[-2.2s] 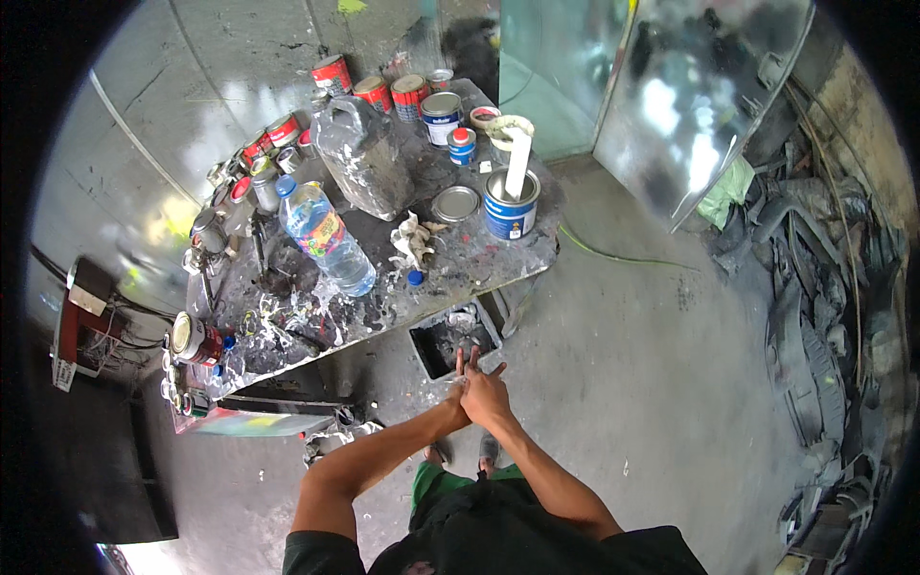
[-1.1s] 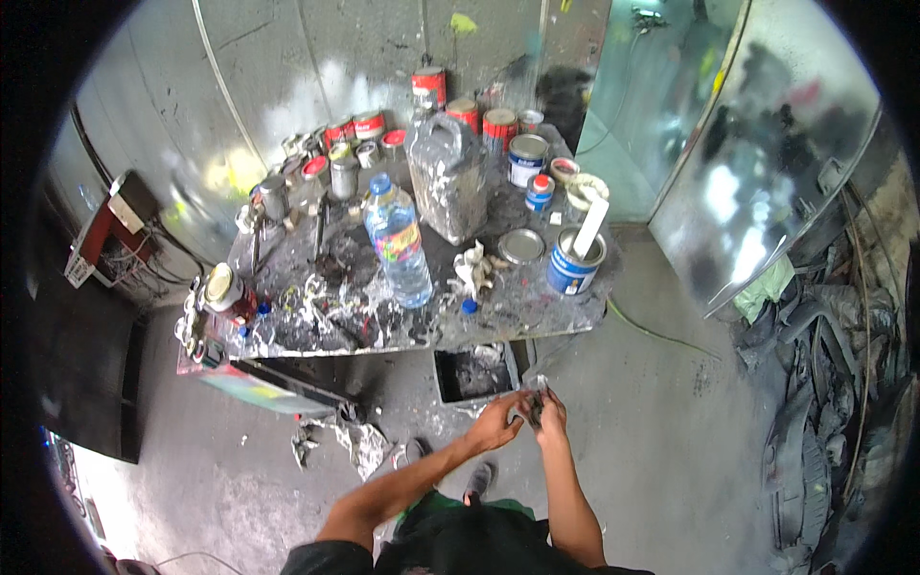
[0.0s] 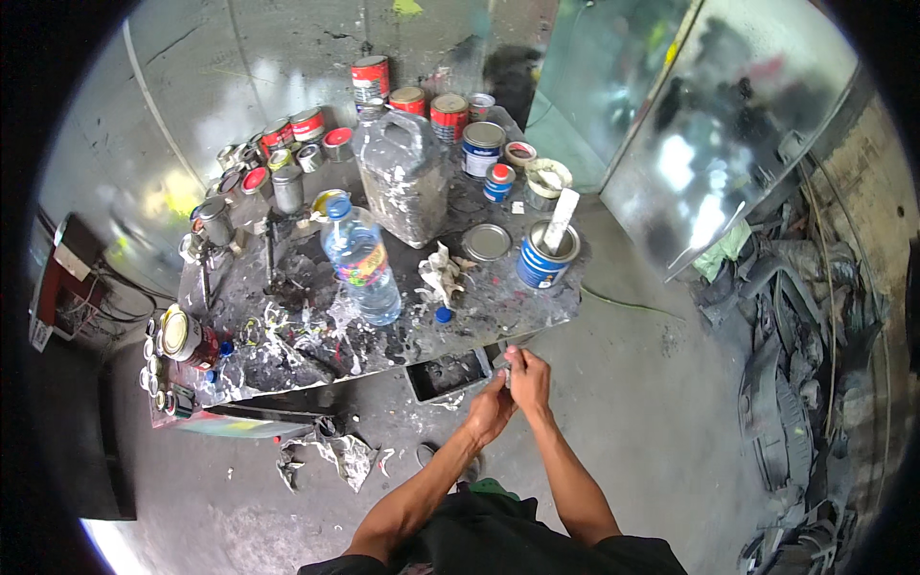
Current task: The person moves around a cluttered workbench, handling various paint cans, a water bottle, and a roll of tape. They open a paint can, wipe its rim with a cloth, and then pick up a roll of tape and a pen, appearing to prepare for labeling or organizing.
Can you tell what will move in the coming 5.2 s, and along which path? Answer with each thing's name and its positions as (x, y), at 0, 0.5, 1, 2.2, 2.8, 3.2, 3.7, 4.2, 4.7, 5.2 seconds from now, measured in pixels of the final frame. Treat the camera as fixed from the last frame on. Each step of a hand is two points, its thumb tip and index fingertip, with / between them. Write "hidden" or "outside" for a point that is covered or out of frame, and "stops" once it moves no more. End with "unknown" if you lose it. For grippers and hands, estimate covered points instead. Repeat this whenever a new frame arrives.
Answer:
round metal can lid: (486, 241) (486, 241) (486, 241) (492, 254) (493, 245) (469, 325) (456, 312) (459, 285) (551, 205) (546, 251)
flat metal stirring stick: (561, 218) (561, 218) (561, 218) (612, 222) (614, 248) (576, 124) (492, 87) (510, 89) (502, 91) (502, 91)
gray wiping rag: (506, 375) (494, 333) (491, 304) stops
left hand: (501, 370)/(518, 363) (486, 325)/(499, 328) (454, 325)/(454, 316) (492, 281)/(487, 227) (507, 268)/(465, 227) (491, 347)/(443, 300) (483, 322)/(428, 304) (481, 293)/(425, 281) (574, 238)/(521, 178) (530, 259)/(476, 222)
right hand: (516, 349)/(515, 346) (490, 348)/(493, 327) (506, 314)/(498, 290) (637, 218)/(636, 217) (655, 288)/(646, 285) (630, 156)/(624, 156) (503, 77)/(506, 79) (513, 84)/(519, 83) (568, 217)/(551, 193) (558, 277)/(545, 230)

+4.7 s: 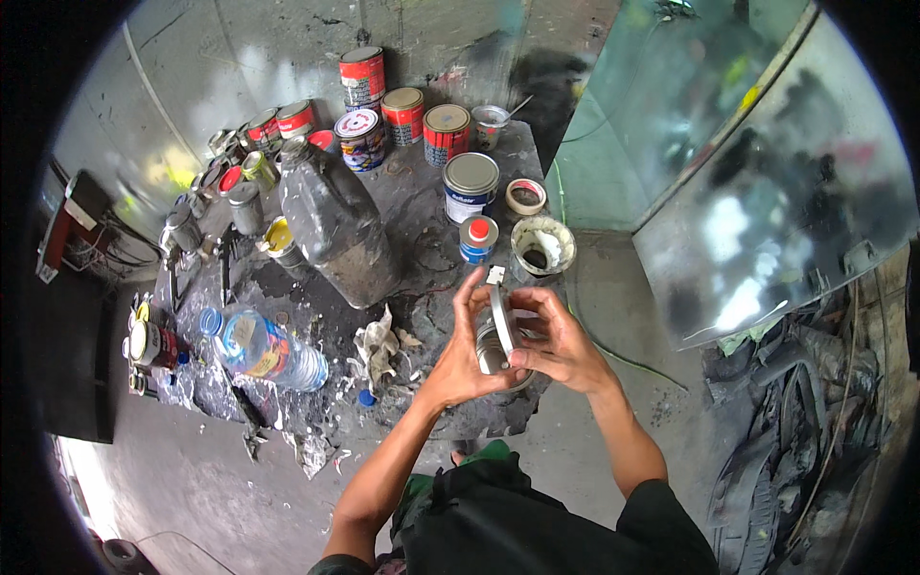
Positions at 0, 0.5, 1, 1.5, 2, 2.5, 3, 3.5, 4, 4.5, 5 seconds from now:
blue paint can: (503, 356) (493, 363) (496, 361) (485, 310) (472, 289) stops
round metal can lid: (502, 322) (498, 357) (501, 356) (489, 292) (485, 285) (482, 278) (479, 271) stops
large paint-stained plastic jug: (338, 224) (338, 224) (338, 224) (338, 224) (338, 224) (376, 230) (422, 477) (417, 341) hidden hidden hidden
left hand: (521, 374)/(475, 270) (460, 382)/(413, 308) (438, 391)/(416, 340) (402, 406)/(387, 359) (381, 424)/(364, 389) (325, 480)/(315, 450) (330, 567)/(331, 560) outside outside (332, 562)/(327, 556) (291, 521)/(280, 508)
right hand: (510, 358)/(514, 297) (505, 392)/(505, 330) (493, 392)/(508, 329) (481, 326)/(497, 269) (399, 262)/(424, 204) (424, 160)/(437, 101) (419, 492)/(413, 469) (408, 329)/(422, 323) outside/(392, 565) (400, 480)/(399, 459) (384, 397)/(387, 385)

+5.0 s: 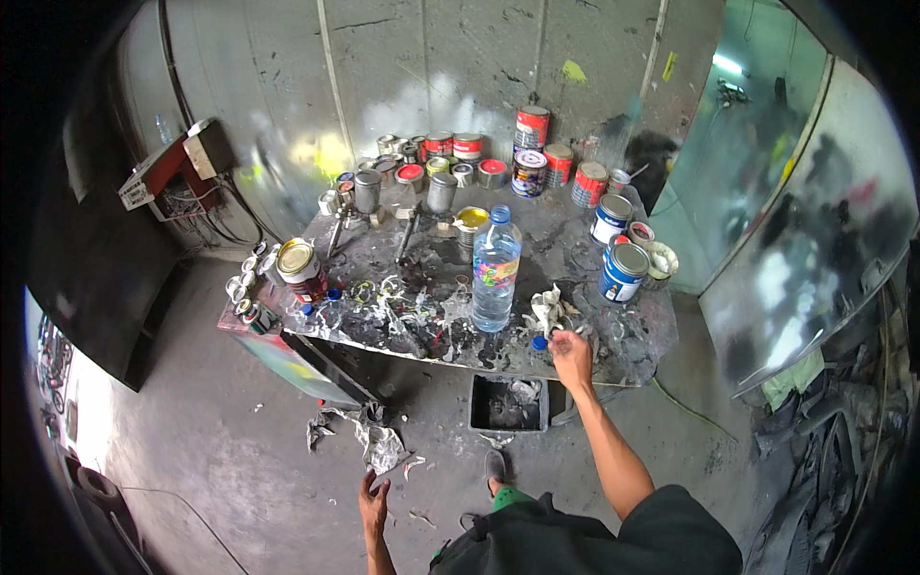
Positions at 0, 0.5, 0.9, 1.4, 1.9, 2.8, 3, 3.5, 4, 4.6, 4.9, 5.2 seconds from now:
clear water bottle with colorful label: (494, 272) (494, 272) (494, 272) (489, 268) (505, 249) (494, 274) (551, 242) (671, 286) stops
blue bottle cap: (539, 344) (525, 316) (495, 212) (495, 211) (500, 216) (502, 215) (594, 185) (696, 235) stops
gray wiping rag: (601, 345) (601, 345) (601, 345) (601, 345) (601, 345) (601, 345) (601, 345) (601, 345) (601, 345) (545, 329) (449, 333) (352, 286)
crumpled white rag: (546, 309) (546, 309) (546, 309) (546, 309) (546, 309) (546, 309) (546, 309) (546, 309) (548, 314) (556, 315) (462, 318) (351, 276)
left hand: (387, 483)/(373, 471) (410, 441)/(396, 431) (434, 432)/(422, 423) (479, 323)/(459, 295) (518, 249)/(491, 221) (510, 255)/(468, 215) (453, 275)/(422, 250) (522, 336)/(495, 304) (541, 316)/(543, 305) (554, 331)/(546, 322) (460, 341)/(453, 325) (369, 291)/(344, 275)
right hand: (546, 347)/(550, 338) (530, 319)/(532, 305) (502, 223)/(490, 206) (497, 228)/(492, 205) (494, 222)/(506, 211) (493, 227)/(507, 212) (575, 200)/(588, 193) (685, 236)/(698, 237) (619, 323)/(631, 299) (560, 336)/(553, 330) (544, 323)/(536, 316) (478, 329)/(473, 324)

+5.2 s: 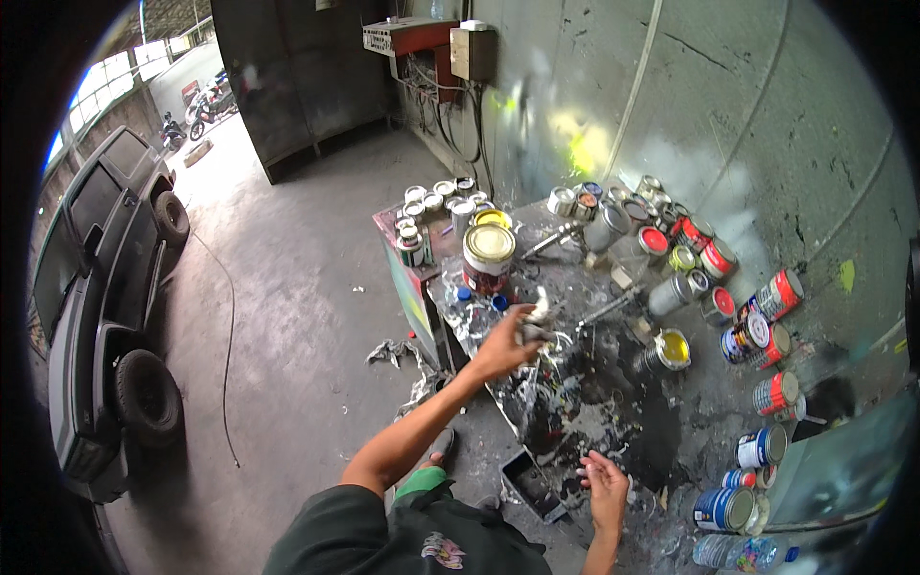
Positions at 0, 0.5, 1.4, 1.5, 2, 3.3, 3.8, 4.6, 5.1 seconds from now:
red paint can with gold lid: (489, 256) (497, 258) (547, 200) stops
paint can with yellow lid: (492, 220) (492, 220) (495, 222) (494, 222) (495, 223) (514, 220) stops
open container of yellow paint: (668, 351) (668, 351) (668, 351) (668, 351) (668, 351) (672, 359) (673, 349) (544, 249) (479, 238)
left hand: (542, 348)/(533, 308) (485, 300)/(470, 254) (502, 260)/(481, 210) (503, 259)/(483, 208) (505, 252)/(489, 208) (456, 276)/(433, 231) (454, 279)/(436, 236) (454, 227)/(454, 229) (457, 236)/(455, 238)
right hand: (593, 466)/(593, 454) (484, 277)/(534, 243) (542, 200)/(579, 176) (537, 204)/(574, 182) (549, 197)/(590, 194) (651, 377)/(671, 368) (658, 365)/(687, 356) (539, 279)/(569, 251) (475, 262)/(492, 237)

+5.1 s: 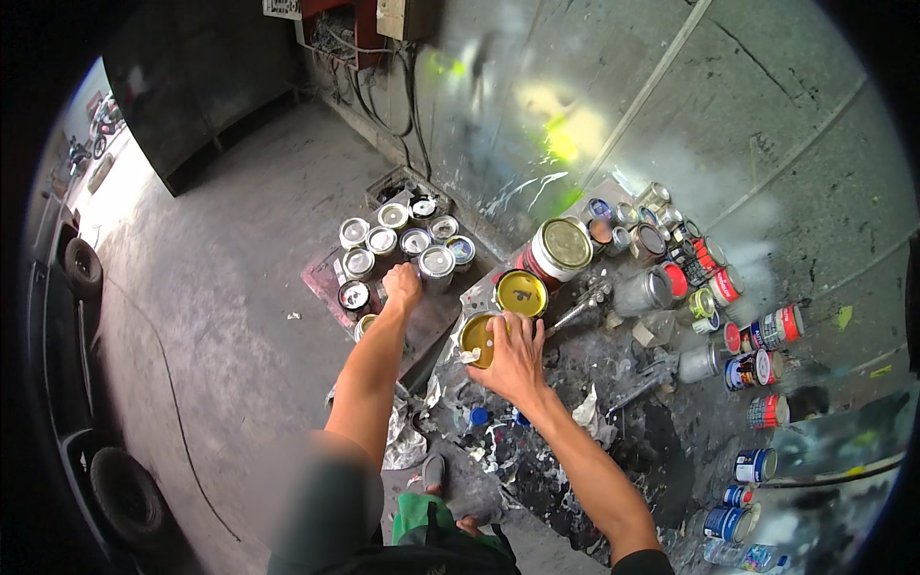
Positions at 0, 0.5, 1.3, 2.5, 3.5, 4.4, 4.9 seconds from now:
purple pen: hidden hidden (406, 266) (468, 379) outside outside outside
roll of masking tape: hidden hidden hidden (767, 486) (760, 482) (737, 557) outside
left hand: (415, 278)/(411, 279) (392, 275)/(389, 269) (392, 295)/(383, 285) (470, 424)/(461, 421) (758, 475)/(760, 473) (716, 572)/(726, 567) outside
right hand: (474, 362)/(496, 327) (540, 377)/(555, 345) (470, 506)/(490, 475) (544, 395)/(542, 395) outside outside outside

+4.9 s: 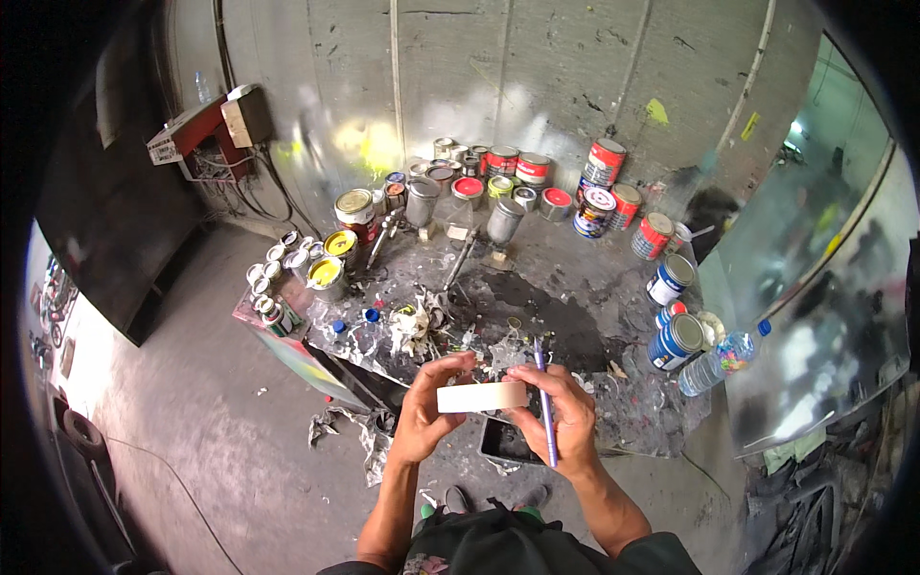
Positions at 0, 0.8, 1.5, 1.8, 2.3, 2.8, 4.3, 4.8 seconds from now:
purple pen: (546, 402) (717, 481) (794, 477) (793, 415) (793, 329) (775, 293) (817, 338) (822, 356)
roll of masking tape: (482, 397) (684, 460) (782, 455) (777, 404) (775, 331) (758, 308) (809, 363) (814, 377)
left hand: (470, 414)/(465, 369) (656, 462)/(666, 430) (767, 453)/(769, 449) (763, 408)/(763, 407) (763, 326)/(761, 334) (744, 314)/(743, 319) (808, 368)/(800, 359) (813, 381)/(806, 372)
right hand: (508, 406)/(521, 369) (682, 480)/(727, 449) (786, 467)/(800, 460) (788, 410)/(794, 405) (789, 328)/(791, 316) (775, 295)/(771, 285) (812, 353)/(812, 350) (817, 372)/(817, 370)

